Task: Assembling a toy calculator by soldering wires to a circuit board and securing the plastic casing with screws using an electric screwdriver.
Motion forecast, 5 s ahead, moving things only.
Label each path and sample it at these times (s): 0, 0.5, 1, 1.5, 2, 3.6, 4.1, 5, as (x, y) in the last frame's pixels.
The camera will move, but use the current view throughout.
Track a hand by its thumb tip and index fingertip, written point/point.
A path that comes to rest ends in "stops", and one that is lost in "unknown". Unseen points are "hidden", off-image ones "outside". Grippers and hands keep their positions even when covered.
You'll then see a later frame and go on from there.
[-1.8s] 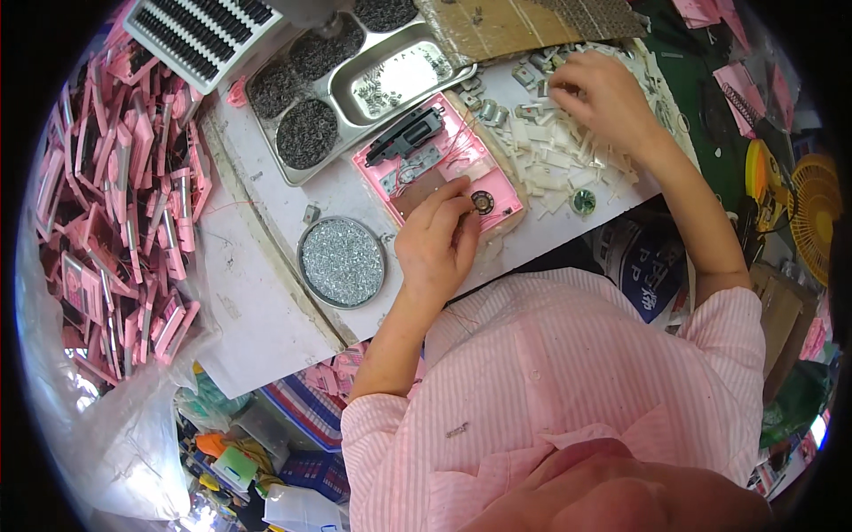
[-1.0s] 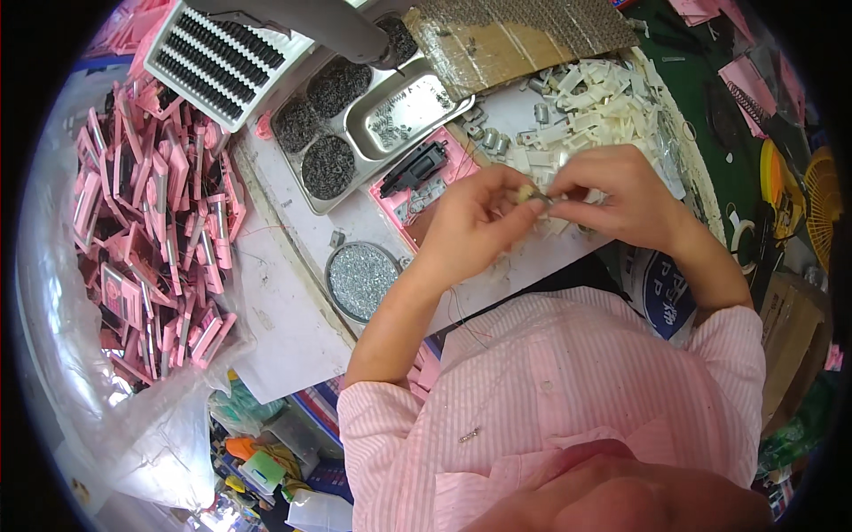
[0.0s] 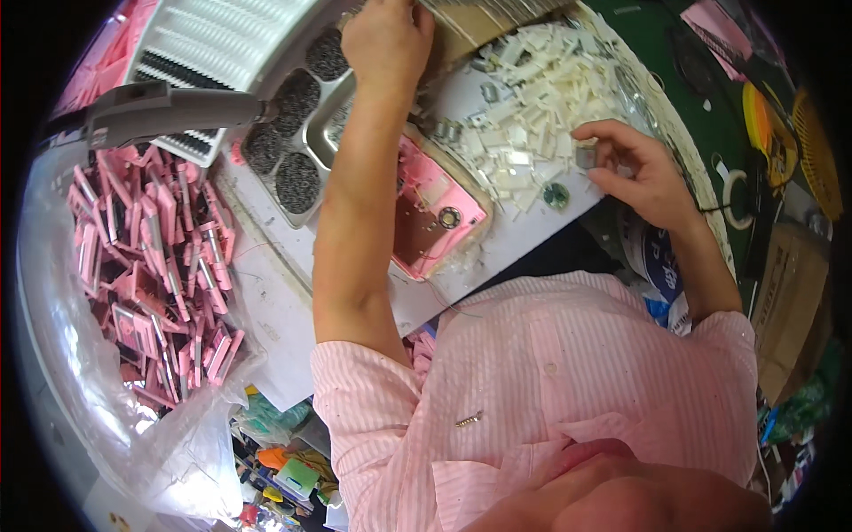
small silver motor: (586, 156) (550, 188) (510, 225) (503, 236) (485, 255) (415, 157) (424, 160) hidden
left hand: (421, 9)/(403, 1) (474, 246)/(474, 235) (500, 256)/(476, 221) (496, 256)/(468, 229) (479, 264)/(469, 259) (387, 204)/(381, 202) (389, 205)/(385, 206) (409, 195)/(398, 188)
right hand: (596, 180)/(577, 139) (571, 203)/(550, 180) (519, 248)/(494, 206) (513, 252)/(491, 219) (504, 262)/(488, 257) (428, 159)/(416, 143) (440, 162)/(421, 146) (419, 182)/(418, 171)

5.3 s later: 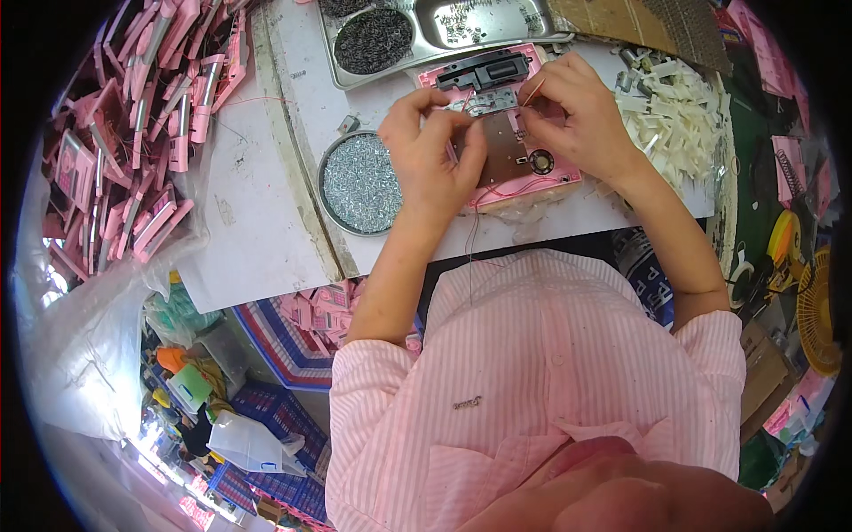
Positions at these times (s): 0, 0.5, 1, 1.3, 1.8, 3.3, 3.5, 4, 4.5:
black soldering iron: hidden hidden hidden hidden (758, 202) (660, 162) (666, 161) (654, 155) (639, 152)
left hand: (470, 127)/(464, 116) (533, 118)/(536, 105) (511, 106)/(513, 97) (522, 108)/(520, 99) (529, 106)/(527, 98) (531, 109)/(528, 95) (531, 110)/(528, 94) (531, 102)/(527, 93) (536, 101)/(528, 92)
right hand: (529, 112)/(530, 100) (556, 114)/(552, 102) (772, 193)/(773, 179) (799, 215)/(796, 214) (764, 223)/(760, 194) (628, 150)/(636, 128) (637, 148)/(647, 127) (620, 144)/(629, 121) (605, 143)/(612, 120)

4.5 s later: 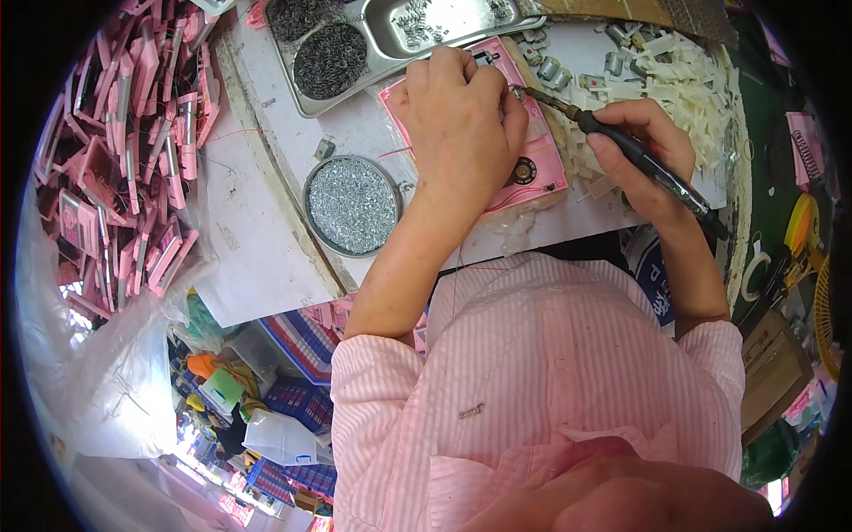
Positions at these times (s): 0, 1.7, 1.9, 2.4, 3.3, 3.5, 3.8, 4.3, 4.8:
black soldering iron: (632, 150) (642, 136) (621, 124) (536, 81) (612, 99) (629, 138) (601, 151) (589, 145) (588, 145)
left hand: (511, 101)/(500, 92) (447, 132)/(441, 124) (461, 122)/(455, 115) (479, 107)/(472, 96) (459, 110)/(450, 109) stops
right hand: (591, 143)/(598, 114) (608, 125)/(621, 88) (571, 120)/(578, 73) (490, 98)/(487, 23) (577, 95)/(575, 46) (596, 128)/(592, 85) (569, 142)/(556, 110) (551, 140)/(543, 110) (551, 143)/(539, 112)

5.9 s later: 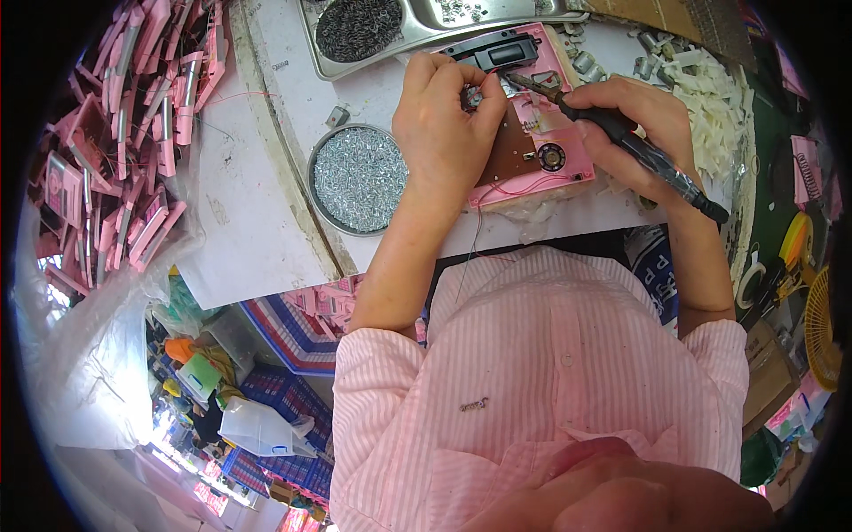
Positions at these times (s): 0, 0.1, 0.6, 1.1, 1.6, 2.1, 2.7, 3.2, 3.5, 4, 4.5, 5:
black soldering iron: (620, 134) (619, 134) (620, 131) (629, 135) (680, 156) (701, 163) (710, 174) (703, 177) (684, 211) (667, 206) (680, 206) (681, 210)
right hand: (584, 129)/(576, 98) (582, 127)/(573, 98) (582, 125)/(573, 93) (595, 126)/(585, 96) (658, 151)/(666, 118) (680, 155)/(689, 125) (688, 164)/(697, 136) (685, 173)/(694, 144) (663, 208)/(663, 179) (640, 201)/(639, 177) (662, 198)/(660, 175) (657, 204)/(657, 179)

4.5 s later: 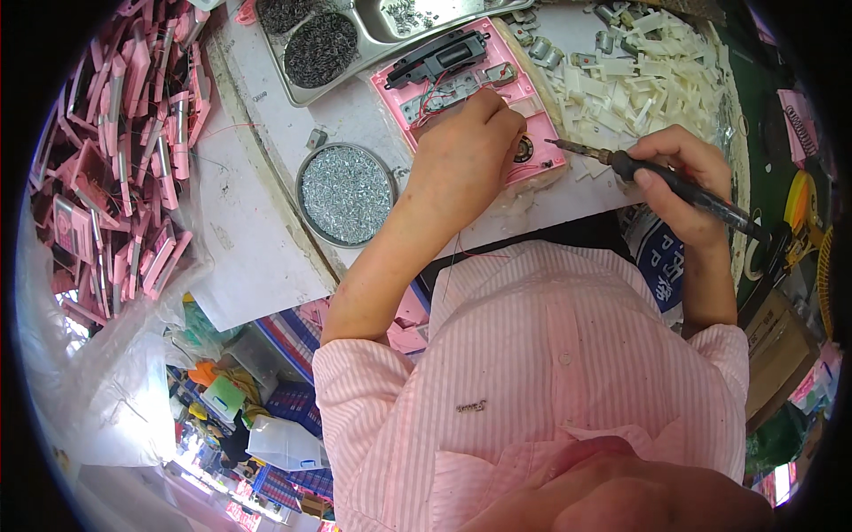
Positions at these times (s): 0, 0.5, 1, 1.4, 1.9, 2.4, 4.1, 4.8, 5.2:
black soldering iron: (659, 178) (661, 182) (648, 182) (651, 177) (832, 246) hidden hidden hidden hidden
left hand: (516, 135)/(518, 127) (508, 150)/(524, 139) (506, 149)/(524, 137) (507, 154)/(520, 144) (503, 148)/(514, 138) (499, 158)/(506, 129) (488, 170)/(494, 103) (475, 172)/(498, 96) (491, 142)/(467, 61)
right hand: (638, 173)/(633, 148) (633, 180)/(631, 153) (618, 181)/(615, 157) (622, 173)/(616, 150) unknown

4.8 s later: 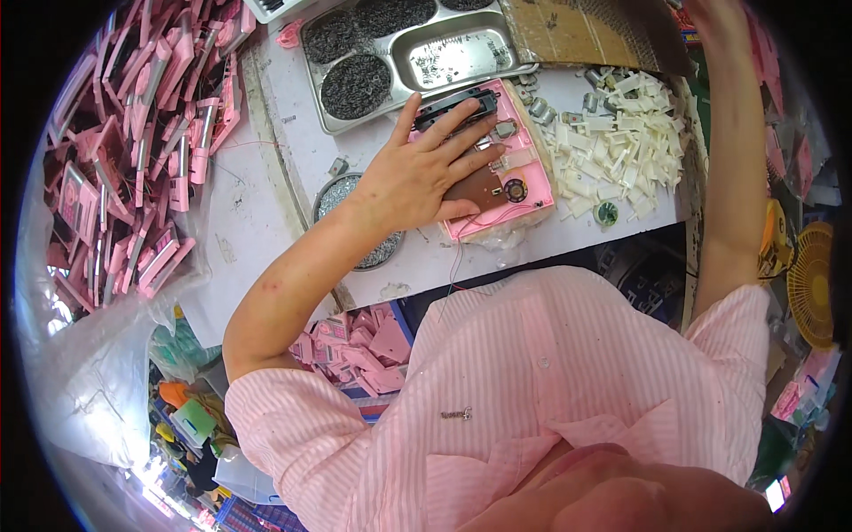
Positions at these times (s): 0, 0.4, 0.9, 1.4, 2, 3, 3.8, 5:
pink plastic back cover: hidden (574, 90) (546, 121) (608, 119) (481, 151) (467, 167) stops
gray electric screwdriver: hidden hidden hidden hidden hidden hidden (697, 237) (695, 213)
left hand: (476, 211)/(501, 147) (497, 183)/(486, 117) (494, 196)/(486, 135) (509, 192)/(507, 136) (461, 173)/(413, 122) (358, 199)/(349, 214) (506, 241)/(499, 230) (437, 217)/(416, 229)

